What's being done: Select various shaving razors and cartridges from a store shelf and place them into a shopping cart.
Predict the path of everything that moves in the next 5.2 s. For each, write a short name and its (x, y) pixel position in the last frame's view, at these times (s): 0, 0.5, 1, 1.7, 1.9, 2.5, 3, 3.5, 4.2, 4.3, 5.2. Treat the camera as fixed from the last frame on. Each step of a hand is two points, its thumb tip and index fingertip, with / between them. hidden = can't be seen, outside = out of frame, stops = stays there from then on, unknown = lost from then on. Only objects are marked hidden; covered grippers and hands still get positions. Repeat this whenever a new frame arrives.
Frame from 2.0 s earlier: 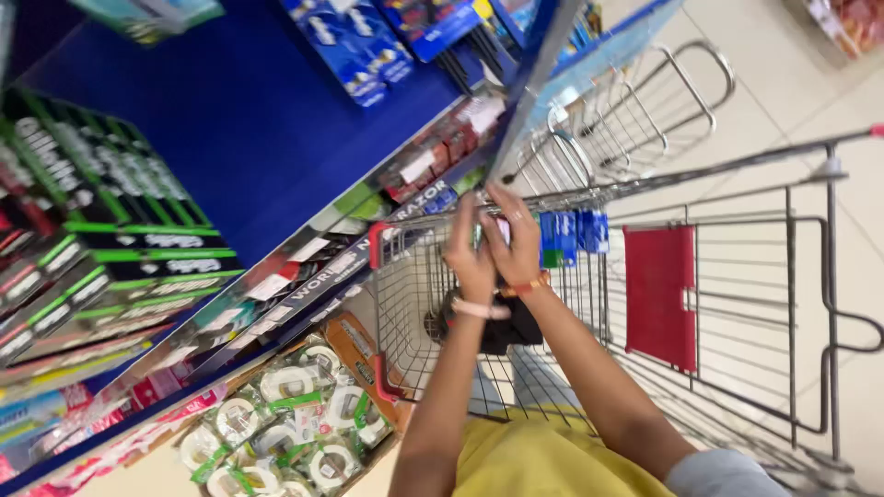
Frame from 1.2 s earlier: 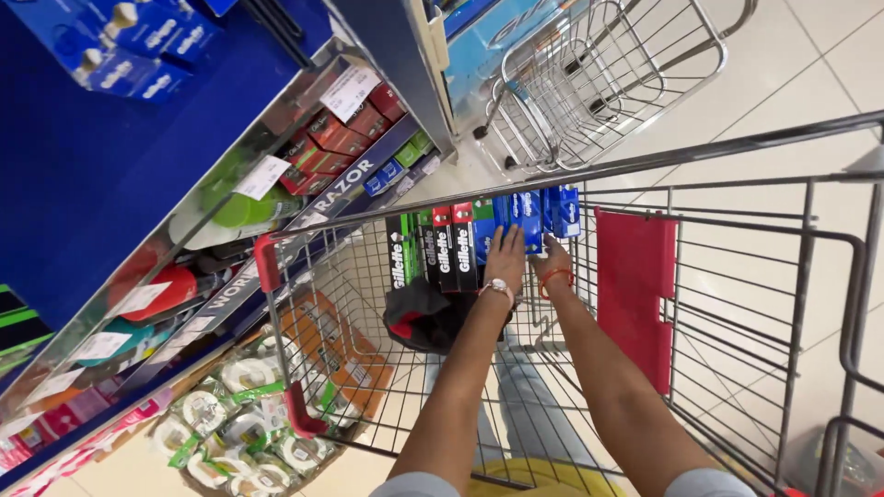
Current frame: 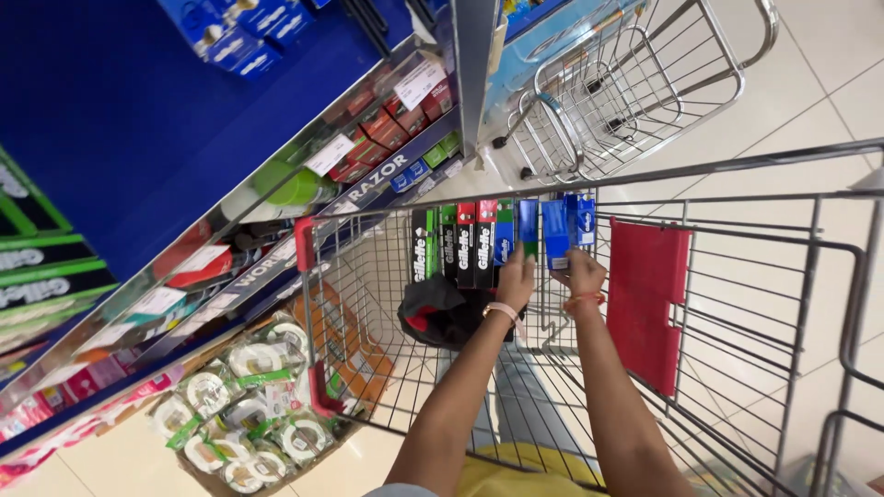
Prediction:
large blue Gillette box: (555, 233) (524, 294) (510, 323) (497, 326) (497, 326) (490, 322) (487, 323) (479, 325) (455, 321) (455, 320) (350, 308)
left hand: (534, 260)/(524, 239) (497, 286)/(501, 251) (483, 308)/(487, 265) (467, 315)/(472, 270) (467, 313)/(474, 270) (461, 306)/(481, 277) (457, 307)/(474, 277) (444, 314)/(468, 283) (415, 307)/(451, 314) (414, 306)/(451, 313) (314, 322)/(349, 306)
right hand: (568, 252)/(570, 248) (564, 320)/(525, 308) (537, 355)/(495, 343) (525, 353)/(487, 343) (522, 354)/(484, 342) (524, 345)/(487, 339) (520, 346)/(484, 341) (517, 347)/(482, 341) (495, 347)/(472, 340) (496, 346)/(472, 338) (401, 332)/(384, 330)

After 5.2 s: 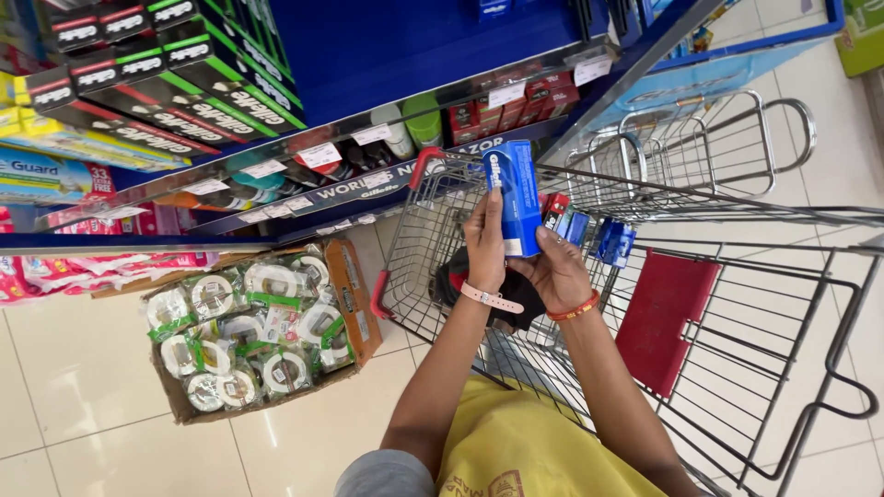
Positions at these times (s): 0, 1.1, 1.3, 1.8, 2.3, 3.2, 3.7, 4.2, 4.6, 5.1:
large blue Gillette box: (514, 197) (453, 23) (442, 15) (439, 12) (445, 35) stops
small blue Gillette box: (608, 242) (608, 242) (608, 242) (608, 242) (608, 242) (602, 238) (605, 241) (621, 228) stops
left hand: (492, 195)/(514, 196) (456, 85)/(439, 58) (445, 75)/(432, 39) (456, 72)/(436, 46) (498, 132)/(469, 104) (597, 261)/(592, 250) (604, 260)/(594, 241) (601, 253)/(596, 233) (601, 265)/(598, 224) (592, 268)/(585, 224)
right hand: (543, 231)/(526, 227) (465, 86)/(476, 58) (463, 80)/(468, 45) (461, 76)/(464, 32) (506, 142)/(515, 113) (593, 268)/(615, 261) (600, 262)/(608, 258) (613, 256)/(623, 247) (621, 261)/(632, 243) (610, 265)/(625, 244)

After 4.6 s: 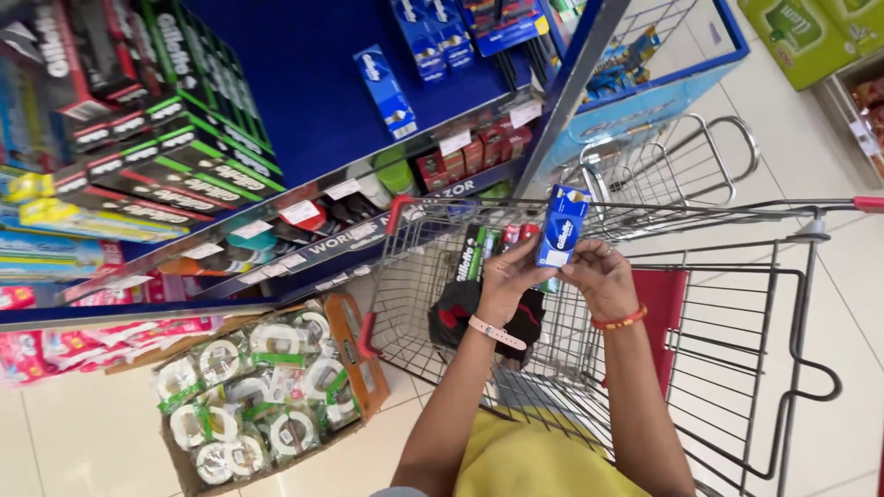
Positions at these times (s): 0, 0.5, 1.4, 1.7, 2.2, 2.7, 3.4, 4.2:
small blue Gillette box: (562, 226) (548, 227) (536, 238) (526, 236) (514, 226) (517, 217) (497, 157) (467, 53)
left hand: (548, 272)/(542, 235) (532, 273)/(521, 233) (517, 256)/(516, 223) (500, 227)/(502, 207) (491, 219)/(492, 211) (488, 219)/(498, 219) (498, 184)/(490, 159) (462, 94)/(421, 67)
right hand: (570, 267)/(577, 249) (552, 270)/(562, 248) (583, 227)/(550, 228) (549, 237)/(541, 240) (547, 220)/(528, 222) (554, 210)/(527, 215) (509, 185)/(506, 164) (464, 91)/(487, 60)

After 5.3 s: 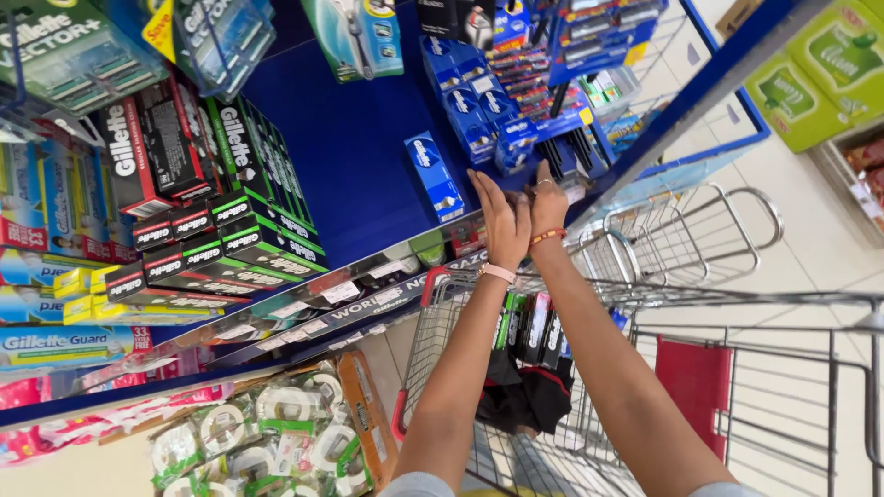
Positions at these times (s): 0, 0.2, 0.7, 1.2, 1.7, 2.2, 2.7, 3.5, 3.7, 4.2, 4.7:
small blue Gillette box: hidden hidden (623, 327) (620, 326) (630, 333) (560, 298) (521, 243) (476, 172) (477, 169) stops
left hand: (523, 197)/(480, 171) (541, 248)/(519, 216) (609, 373)/(608, 357) (594, 360)/(592, 353) (606, 363)/(617, 319) (568, 317)/(552, 280) (526, 261)/(503, 225) (486, 197)/(450, 171) stops
right hand: (539, 180)/(540, 166) (544, 239)/(546, 217) (607, 373)/(608, 360) (603, 348)/(599, 333) (631, 351)/(626, 322) (587, 327)/(597, 292) (514, 272)/(532, 237) (497, 207)/(504, 185) (494, 203)/(518, 169) (491, 198)/(523, 163) (500, 201)/(523, 165)

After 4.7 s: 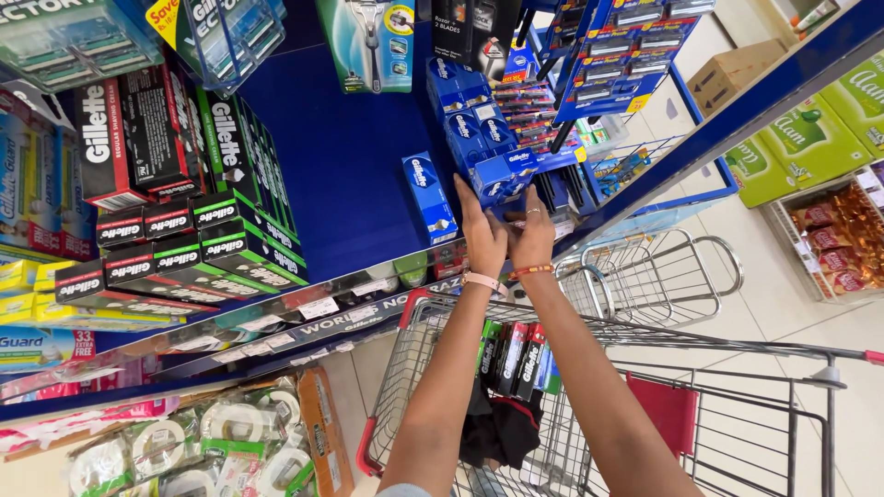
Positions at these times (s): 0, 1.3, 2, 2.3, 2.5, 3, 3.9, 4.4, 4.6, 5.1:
large blue Gillette box: (430, 197) (430, 197) (429, 199) (429, 196) (431, 198) (432, 209) (432, 230) stops
left hand: (487, 214)/(458, 176) (487, 285)/(480, 242) (443, 241)/(418, 221) (441, 239)/(425, 228) (444, 242)/(430, 232) (434, 233)/(423, 224) (407, 223)/(371, 211) (412, 220)/(394, 211) (411, 217)/(393, 207) (420, 221)/(396, 208)
right hand: (504, 219)/(533, 183) (515, 273)/(517, 234) (454, 261)/(458, 218) (444, 249)/(457, 214) (446, 243)/(459, 219) (449, 256)/(460, 231) (456, 269)/(466, 240) (437, 273)/(453, 227) (439, 269)/(455, 229) (446, 272)/(460, 235)

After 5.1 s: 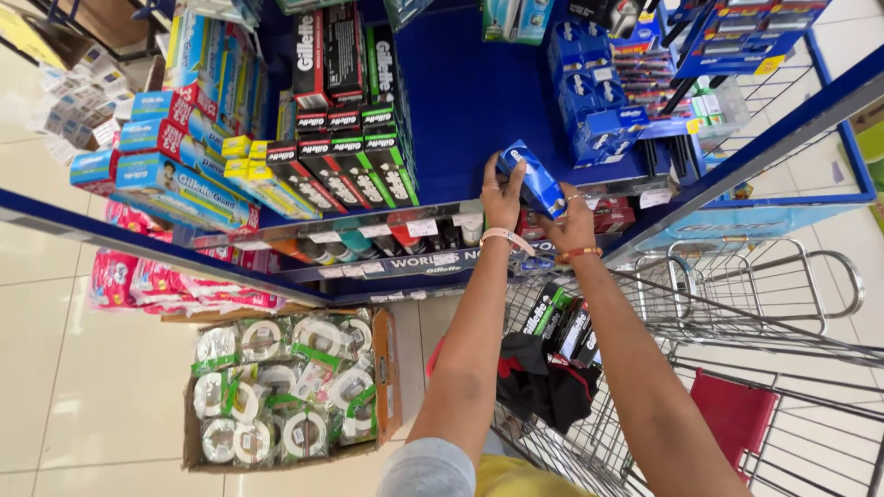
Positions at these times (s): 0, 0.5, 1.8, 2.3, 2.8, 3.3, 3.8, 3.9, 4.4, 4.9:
large blue Gillette box: (533, 179) (595, 288) (674, 369) (664, 366) (649, 345) (591, 294) (554, 209) (543, 180) (526, 151) (536, 144)
left hand: (523, 165)/(501, 154) (596, 285)/(559, 245) (692, 370)/(688, 322) (677, 353)/(676, 313) (654, 340)/(651, 325) (600, 322)/(583, 296) (562, 227)/(547, 201) (552, 203)/(540, 175) (534, 175)/(525, 149) (547, 172)/(516, 122)
right hand: (536, 216)/(555, 184) (594, 323)/(621, 292) (680, 387)/(647, 376) (667, 384)/(638, 379) (676, 380)/(648, 364) (591, 340)/(606, 316) (553, 240)/(566, 212) (550, 214)/(567, 167) (531, 136)/(523, 114) (550, 145)/(531, 112)

